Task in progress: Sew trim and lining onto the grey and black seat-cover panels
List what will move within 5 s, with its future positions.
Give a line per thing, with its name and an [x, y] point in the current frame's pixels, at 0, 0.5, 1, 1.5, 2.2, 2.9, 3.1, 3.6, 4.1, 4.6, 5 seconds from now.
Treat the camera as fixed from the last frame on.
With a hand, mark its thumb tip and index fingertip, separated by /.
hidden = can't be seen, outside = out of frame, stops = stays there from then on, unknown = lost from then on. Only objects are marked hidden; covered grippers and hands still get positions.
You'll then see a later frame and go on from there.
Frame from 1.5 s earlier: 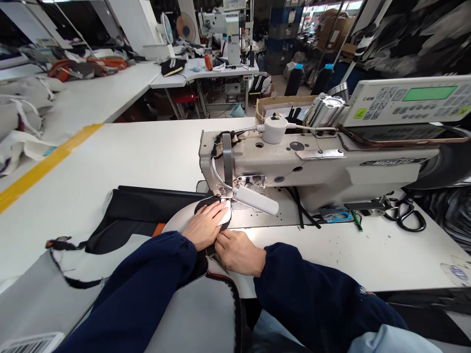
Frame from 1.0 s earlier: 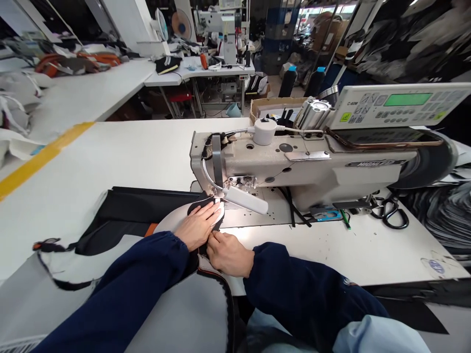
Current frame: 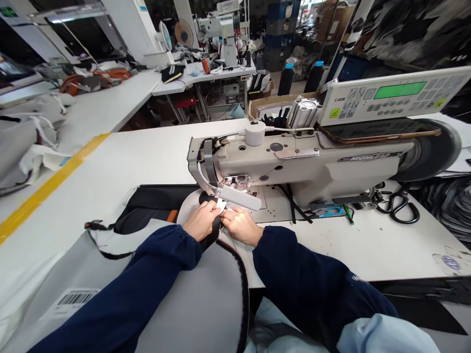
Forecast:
grey and black seat cover with orange stripe: [140, 260] [142, 256] [148, 255] [142, 257] [147, 256] [113, 218] [108, 222] [117, 259] [124, 248] stops
left hand: [213, 217]/[218, 216] [215, 220]/[218, 222] [210, 229]/[218, 231] [218, 223]/[220, 226] [196, 277]/[204, 253] [185, 218]/[174, 217] [183, 235]/[161, 247] [213, 290]/[208, 298] [207, 218]/[220, 214] [215, 211]/[221, 216] [193, 241]/[189, 229]
right hand: [226, 223]/[223, 224] [229, 226]/[225, 230] [237, 242]/[228, 246] [237, 228]/[235, 235] [236, 216]/[229, 217] [225, 253]/[219, 237] [208, 242]/[202, 235] [224, 234]/[221, 217] [228, 241]/[231, 243] [230, 228]/[232, 234] [231, 215]/[223, 212]

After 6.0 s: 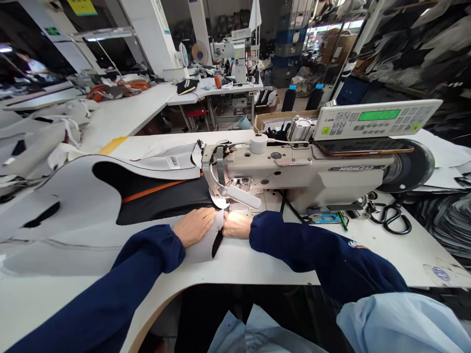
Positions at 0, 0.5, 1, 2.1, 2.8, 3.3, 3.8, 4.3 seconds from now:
grey and black seat cover with orange stripe: [125, 201] [134, 204] [135, 202] [134, 205] stops
left hand: [211, 223]/[217, 216] [213, 211]/[224, 206] [215, 212]/[219, 216] [222, 209]/[225, 212] [220, 204]/[224, 207] [222, 206]/[225, 210] [220, 203]/[222, 205] [222, 208]/[225, 211]
right hand: [227, 226]/[232, 232] [222, 232]/[223, 229] [226, 230]/[227, 233] [249, 202]/[248, 204] [237, 217]/[234, 209] [221, 230]/[218, 231] [218, 227]/[219, 217] [224, 234]/[223, 235]

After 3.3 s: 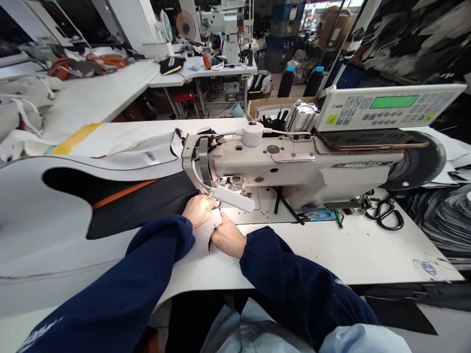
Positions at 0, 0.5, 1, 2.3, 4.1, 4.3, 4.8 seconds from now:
grey and black seat cover with orange stripe: [105, 208] [105, 209] [108, 207] [110, 207] [94, 218] [101, 214] [100, 217]
left hand: [212, 204]/[216, 208] [209, 200]/[212, 203] [212, 206]/[215, 209] [212, 202]/[215, 204] [199, 208]/[200, 213] [203, 213]/[202, 218] [198, 209]/[204, 212]
right hand: [211, 230]/[208, 231] [208, 228]/[209, 216] [214, 235]/[214, 235] [212, 230]/[212, 229] [224, 320]/[211, 326] [190, 277]/[204, 264] [189, 288]/[189, 278]

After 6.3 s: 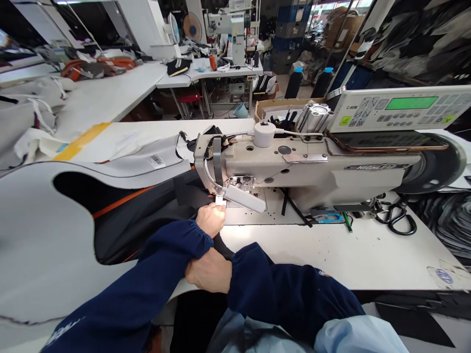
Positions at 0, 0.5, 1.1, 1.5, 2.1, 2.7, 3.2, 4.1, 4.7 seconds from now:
grey and black seat cover with orange stripe: [110, 216] [111, 217] [114, 216] [112, 219] [104, 228] [112, 220] [113, 218] [120, 208] [120, 206]
left hand: [220, 214]/[222, 213] [220, 217]/[221, 215] [224, 210]/[222, 210] [211, 224]/[212, 228] [217, 227]/[219, 230] [219, 224]/[220, 225] [219, 219]/[220, 218] [222, 211]/[222, 216] [224, 210]/[223, 213]
right hand: [194, 267]/[197, 272] [198, 263]/[202, 270] [209, 252]/[210, 257] [208, 260]/[204, 258] [226, 277]/[212, 282] unknown

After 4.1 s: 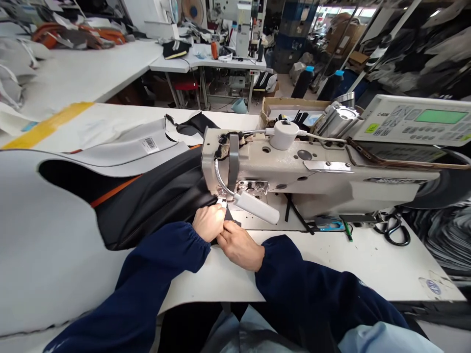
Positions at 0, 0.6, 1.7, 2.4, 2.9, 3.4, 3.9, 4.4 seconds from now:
grey and black seat cover with orange stripe: [103, 206] [102, 204] [103, 203] [104, 202] [106, 203] [102, 205] [63, 209] outside
left hand: [222, 214]/[221, 218] [223, 212]/[222, 215] [219, 210]/[222, 210] [218, 210]/[221, 214] [221, 207]/[223, 211] [209, 214]/[214, 205] [133, 230]/[135, 234] unknown
right hand: [211, 240]/[207, 240] [220, 245]/[214, 231] [207, 248]/[208, 225] unknown

